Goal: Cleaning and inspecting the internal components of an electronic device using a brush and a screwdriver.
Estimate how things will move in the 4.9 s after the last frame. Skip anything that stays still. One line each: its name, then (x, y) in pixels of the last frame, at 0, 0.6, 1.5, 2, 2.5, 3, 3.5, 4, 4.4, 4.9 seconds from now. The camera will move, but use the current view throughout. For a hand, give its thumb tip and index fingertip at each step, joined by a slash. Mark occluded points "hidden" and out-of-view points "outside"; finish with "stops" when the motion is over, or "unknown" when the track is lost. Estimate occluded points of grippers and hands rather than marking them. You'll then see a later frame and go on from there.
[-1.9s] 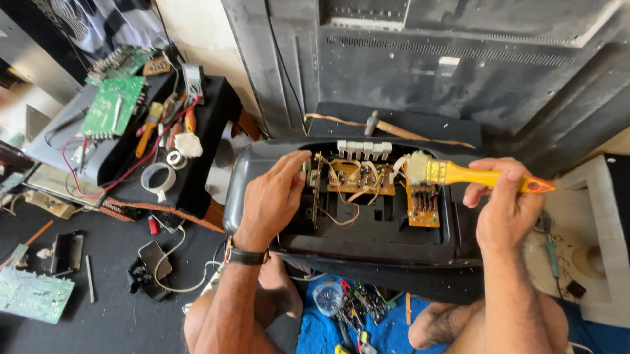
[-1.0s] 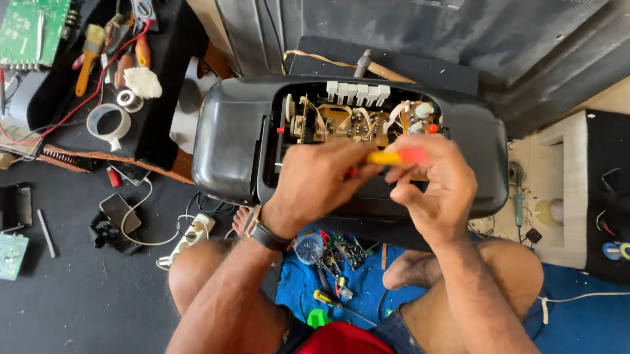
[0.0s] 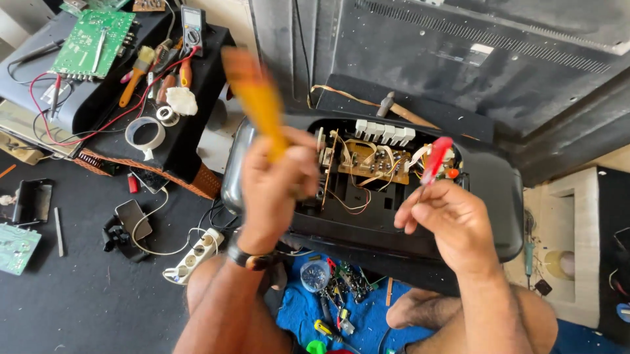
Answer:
yellow paintbrush with red tip: (270, 123) (359, 184) (311, 145) (305, 142) (308, 142) (312, 140) (312, 141) (327, 156) (328, 157) (306, 134)
small red-handled screwdriver: (430, 172) (389, 185) (383, 180) (369, 185) (363, 183) (359, 181) (353, 180) (359, 182) (378, 171) (359, 129)
left hand: (301, 149)/(311, 145) (368, 196)/(372, 194) (319, 147)/(315, 140) (310, 148)/(306, 139) (308, 149)/(304, 137) (309, 150)/(304, 137) (310, 152)/(304, 136) (337, 166)/(338, 152) (338, 166)/(334, 162) (313, 142)/(310, 139)
right hand: (415, 210)/(411, 202) (403, 190)/(396, 159) (385, 181)/(382, 173) (377, 189)/(375, 187) (376, 186)/(366, 191) (371, 181)/(363, 182) (364, 186)/(362, 191) (367, 184)/(365, 183) (371, 178)/(368, 166) (353, 119)/(358, 123)

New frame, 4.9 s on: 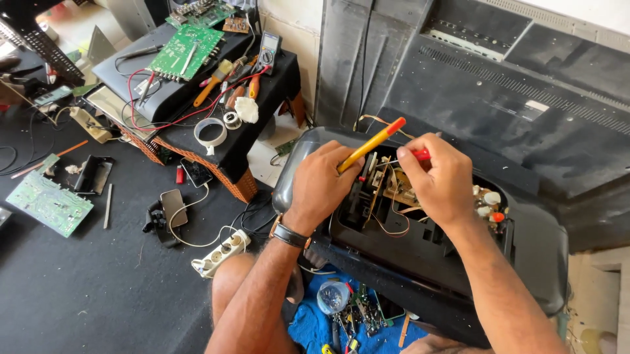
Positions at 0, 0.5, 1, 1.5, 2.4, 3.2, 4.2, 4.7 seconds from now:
yellow paintbrush with red tip: (356, 155) (362, 157) (367, 159) stops
right hand: (401, 149)/(405, 153) (384, 149)/(391, 149) (393, 148)/(396, 156) (395, 150)/(398, 153) (399, 152)/(400, 152) (396, 154)/(397, 155) (400, 155)/(401, 157) (404, 155)/(403, 157)

